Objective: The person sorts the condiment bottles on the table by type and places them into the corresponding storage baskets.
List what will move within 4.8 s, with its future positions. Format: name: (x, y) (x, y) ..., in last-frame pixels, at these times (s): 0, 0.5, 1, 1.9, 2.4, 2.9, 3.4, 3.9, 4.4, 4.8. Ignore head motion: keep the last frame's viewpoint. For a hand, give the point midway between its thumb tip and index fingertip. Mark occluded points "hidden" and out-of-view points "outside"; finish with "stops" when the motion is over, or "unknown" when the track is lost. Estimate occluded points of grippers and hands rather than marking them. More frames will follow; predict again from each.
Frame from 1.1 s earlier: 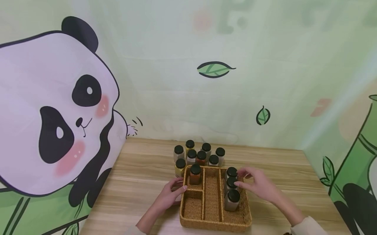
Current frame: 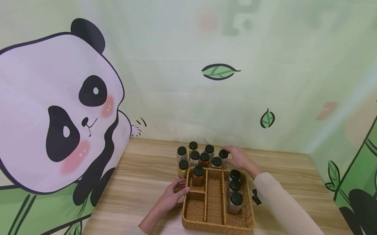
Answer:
white spice bottle with black lid: (223, 158) (224, 158) (234, 153) (223, 167) (215, 176) stops
right hand: (218, 151) (217, 151) (229, 144) (221, 156) (210, 167) (208, 169) (222, 160) (242, 171) (243, 181) (240, 181)

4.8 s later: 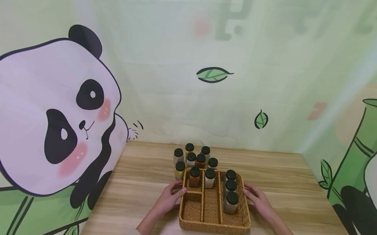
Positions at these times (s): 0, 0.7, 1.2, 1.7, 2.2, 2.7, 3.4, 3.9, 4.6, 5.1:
yellow spice bottle with black lid: (180, 171) (180, 171) (180, 171) (180, 171) (178, 171) (174, 169) (185, 185) (193, 201) stops
left hand: (183, 180) (183, 179) (176, 165) (181, 162) (179, 161) (176, 159) (188, 175) (195, 191) stops

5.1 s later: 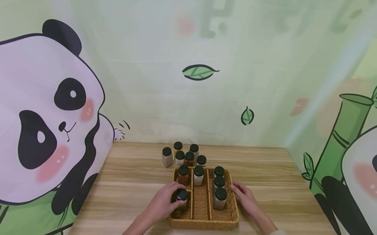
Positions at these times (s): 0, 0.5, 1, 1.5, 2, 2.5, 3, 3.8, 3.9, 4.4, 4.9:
gray spice bottle with black lid: (167, 157) (167, 157) (167, 157) (167, 156) (167, 157) (166, 157) (187, 167) (218, 197) (220, 200) (222, 207) (221, 210)
left hand: (184, 188) (183, 183) (165, 150) (169, 147) (169, 148) (167, 146) (186, 153) (216, 179) (218, 183) (222, 194) (221, 200)

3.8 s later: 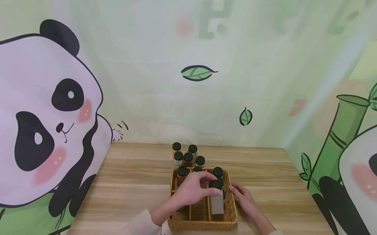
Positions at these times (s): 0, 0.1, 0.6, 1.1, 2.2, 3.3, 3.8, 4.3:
gray spice bottle with black lid: (217, 197) (218, 200) (220, 207) (219, 211) stops
left hand: (214, 180) (217, 184) (220, 195) (219, 201) (201, 176) (176, 140) (177, 142) (173, 144)

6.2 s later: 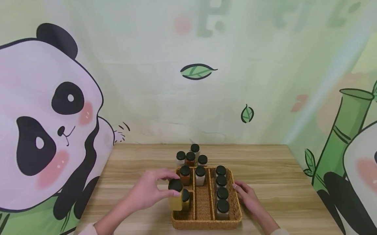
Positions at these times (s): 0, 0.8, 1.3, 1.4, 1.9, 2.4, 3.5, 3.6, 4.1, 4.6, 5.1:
yellow spice bottle with black lid: (176, 195) (183, 213) stops
white spice bottle with black lid: (181, 159) (181, 159) (181, 159) (181, 159) (181, 159) (181, 159) (181, 159) (180, 158) (177, 153) (189, 156) (201, 176)
left hand: (179, 180) (186, 204) (186, 205) (187, 205) (186, 204) (181, 175) (181, 151) (181, 151) (178, 144) (189, 146) (202, 165)

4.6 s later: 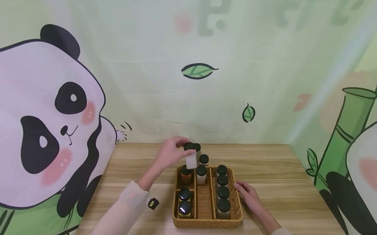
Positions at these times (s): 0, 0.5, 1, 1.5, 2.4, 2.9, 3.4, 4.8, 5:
white spice bottle with black lid: (190, 155) (202, 175) (204, 183) stops
red spice bottle with black lid: (192, 158) (192, 158) (192, 158) (192, 158) (192, 158) (192, 158) (192, 158) (185, 158) (180, 157)
left hand: (190, 145) (203, 164) (204, 173) (203, 177) (202, 177) (195, 167) (190, 151) (185, 149) (181, 147)

